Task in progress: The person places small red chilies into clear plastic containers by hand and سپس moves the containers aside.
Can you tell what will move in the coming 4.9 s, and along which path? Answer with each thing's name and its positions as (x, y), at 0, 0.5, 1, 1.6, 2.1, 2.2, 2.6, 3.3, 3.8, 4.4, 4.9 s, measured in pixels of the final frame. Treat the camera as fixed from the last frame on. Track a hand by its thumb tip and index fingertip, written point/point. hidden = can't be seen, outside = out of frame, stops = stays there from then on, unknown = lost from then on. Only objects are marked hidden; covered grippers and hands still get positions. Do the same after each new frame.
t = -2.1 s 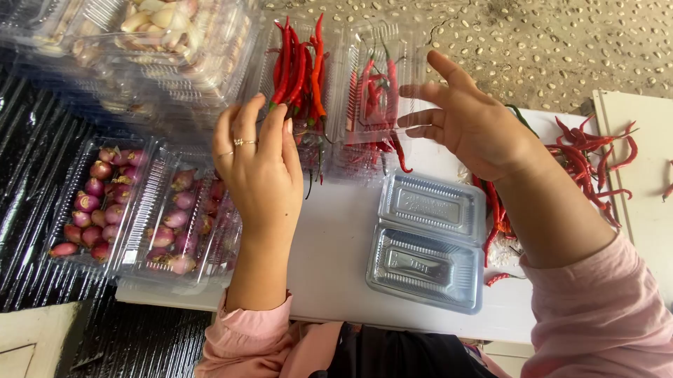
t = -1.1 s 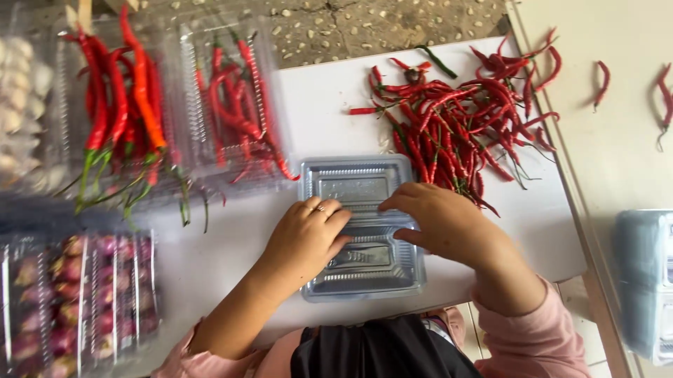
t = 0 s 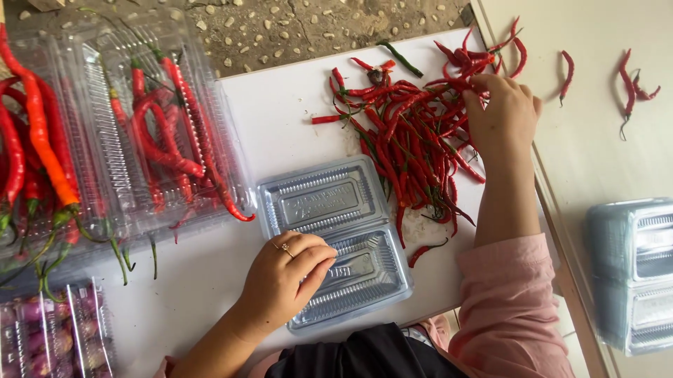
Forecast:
red chili pepper: hidden (459, 94) (356, 223) (337, 251) (336, 256) (333, 253) (334, 254) (338, 254) (338, 254) (338, 254) (343, 251)
red chili pepper: hidden hidden hidden hidden hidden hidden hidden (446, 100) (472, 97) (342, 265) (346, 258)
left hand: (329, 257)/(333, 255) (330, 248)/(333, 243) (304, 247)/(309, 238) (316, 263)/(314, 256) (318, 280)/(305, 263) (317, 277)/(304, 261) (319, 279)/(301, 258) (302, 244)/(307, 236) (313, 250)/(315, 237) (309, 248)/(306, 237) (325, 271)/(318, 264)
right hand: (469, 91)/(472, 80) (472, 116)/(469, 101) (376, 223)/(367, 210) (355, 263)/(365, 249) (361, 261)/(373, 247) (359, 257)/(370, 245) (349, 262)/(366, 250) (463, 126)/(459, 114) (464, 128)/(461, 120) (335, 277)/(334, 263) (355, 254)/(361, 241)

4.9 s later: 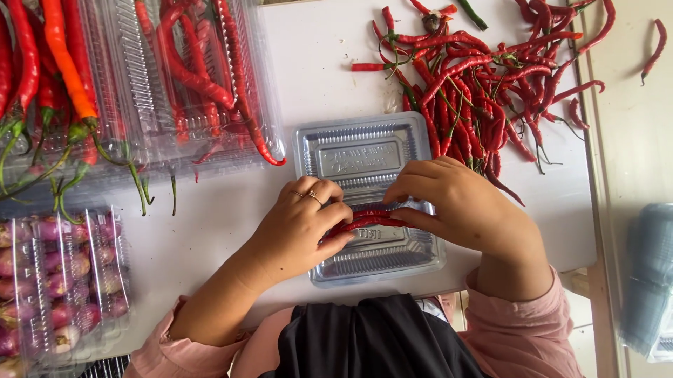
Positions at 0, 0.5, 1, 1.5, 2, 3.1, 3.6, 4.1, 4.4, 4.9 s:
left hand: (350, 230)/(343, 222) (349, 229)/(335, 230) (348, 224)/(345, 214) (339, 212)/(343, 192) (339, 205)/(346, 196) (357, 236)/(347, 224) (352, 231)/(341, 223) (351, 230)/(347, 223) (361, 232)/(353, 221) (385, 214)/(382, 212)
right hand: (387, 217)/(395, 204) (382, 233)/(391, 218) (416, 181)/(418, 167) (561, 124)/(553, 118) (542, 122)/(545, 125) (366, 233)/(372, 227) (361, 238)/(376, 231) (363, 229)/(375, 223) (513, 120)/(521, 120) (549, 124)/(551, 118)

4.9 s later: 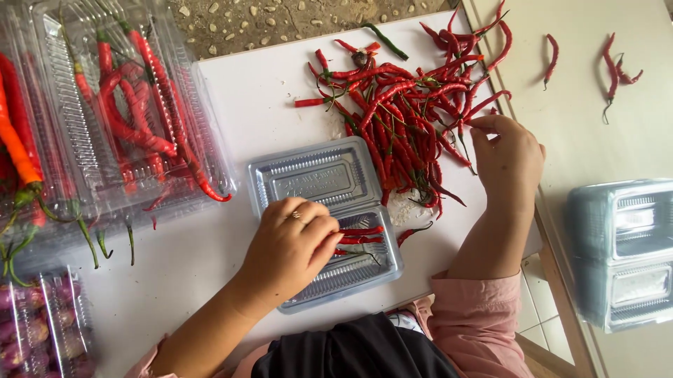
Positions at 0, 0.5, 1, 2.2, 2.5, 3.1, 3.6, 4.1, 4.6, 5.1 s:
red chili pepper: (486, 103) (489, 98) (428, 138) (321, 254) (317, 262) (322, 264) (354, 257) stops
red chili pepper: hidden hidden hidden hidden hidden hidden hidden hidden (396, 168) (431, 166)
left hand: (338, 232)/(335, 231) (413, 184)/(422, 164) (427, 142)/(434, 120) (293, 274)/(287, 274) (296, 265)/(287, 281) (315, 279)/(293, 258) (350, 253)/(332, 250) (353, 227)/(351, 215) (343, 214)/(348, 210) (349, 214)/(344, 217)
right hand: (473, 133)/(473, 127) (477, 127)/(483, 97) (429, 132)/(445, 140) (356, 256)/(352, 247) (354, 255)/(351, 250) (348, 262)/(351, 257) (464, 195)/(466, 188) (391, 161)/(386, 155) (412, 162)/(406, 151) (475, 163)/(481, 157)

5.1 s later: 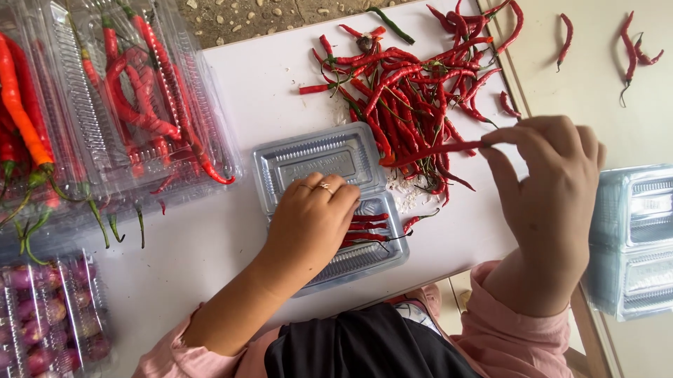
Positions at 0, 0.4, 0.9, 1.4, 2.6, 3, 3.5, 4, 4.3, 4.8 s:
red chili pepper: (436, 150) (362, 221) (342, 235) (341, 237) stops
red chili pepper: hidden hidden hidden hidden hidden hidden (423, 137) (401, 186) (307, 273) (335, 253)
left hand: (354, 199)/(348, 202) (310, 227)/(309, 223) (307, 249)/(307, 241) (320, 262)/(309, 242) (373, 156)/(373, 139) (377, 148)/(377, 134) (402, 132)/(405, 103) (336, 190)/(345, 183) (284, 220)/(293, 211) (310, 258)/(309, 249)
right hand: (482, 145)/(488, 140) (397, 222)/(397, 214) (376, 234)/(378, 227) (369, 238)/(372, 228) (423, 117)/(423, 111) (402, 101)/(408, 98) (426, 113)/(429, 102) (429, 164)/(426, 161) (323, 263)/(316, 258) (352, 246)/(349, 246)

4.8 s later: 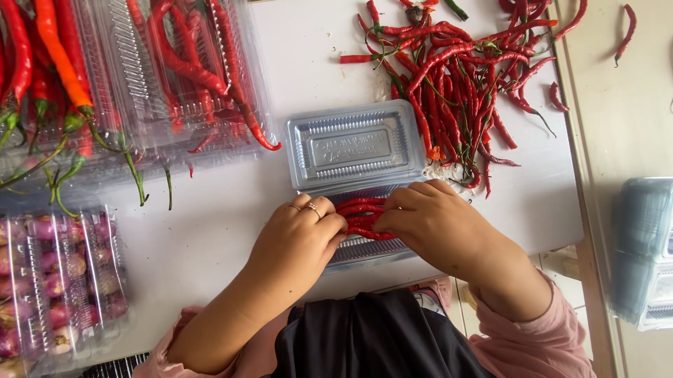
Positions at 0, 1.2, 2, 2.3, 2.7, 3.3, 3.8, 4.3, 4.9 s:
clear plastic clamshell container: (361, 185) (361, 185) (361, 185) (361, 185) (361, 185) (361, 188) (360, 188) (361, 195) (363, 221)
left hand: (339, 236)/(339, 226) (342, 236)/(340, 207) (338, 228)/(337, 215) (338, 229)/(336, 216) (302, 191)/(284, 158) (296, 194)/(287, 158) (298, 197)/(287, 158) (304, 207)/(280, 172) (326, 228)/(324, 195)
right hand: (386, 227)/(382, 227) (389, 231)/(390, 212) (396, 215)/(400, 210) (396, 215)/(400, 210) (435, 158)/(431, 143) (434, 180)/(431, 151) (425, 186)/(429, 145) (427, 174)/(424, 152) (396, 232)/(396, 176)

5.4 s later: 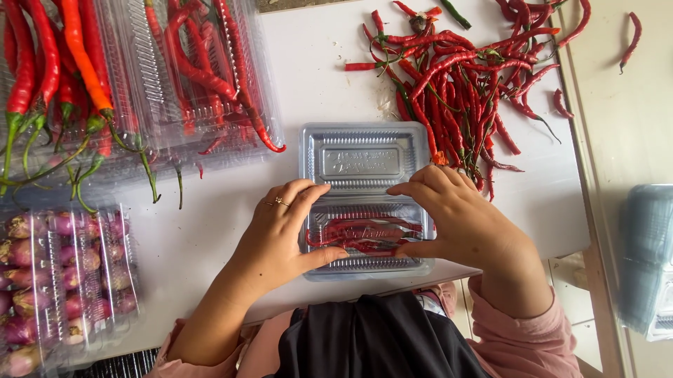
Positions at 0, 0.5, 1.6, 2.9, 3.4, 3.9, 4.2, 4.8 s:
clear plastic clamshell container: (367, 227) (366, 230) (361, 299) (54, 25) outside (38, 40) (45, 42) (54, 36)
left hand: (343, 254)/(327, 185) (342, 255)/(319, 178) (268, 298)/(284, 223) (183, 168)/(106, 142) (167, 181)/(12, 161) (157, 156)/(62, 118) (148, 157)/(55, 126) (154, 147)/(23, 108)
right hand: (393, 259)/(395, 192) (396, 266)/(398, 203) (594, 148)/(419, 140) outside outside outside outside outside

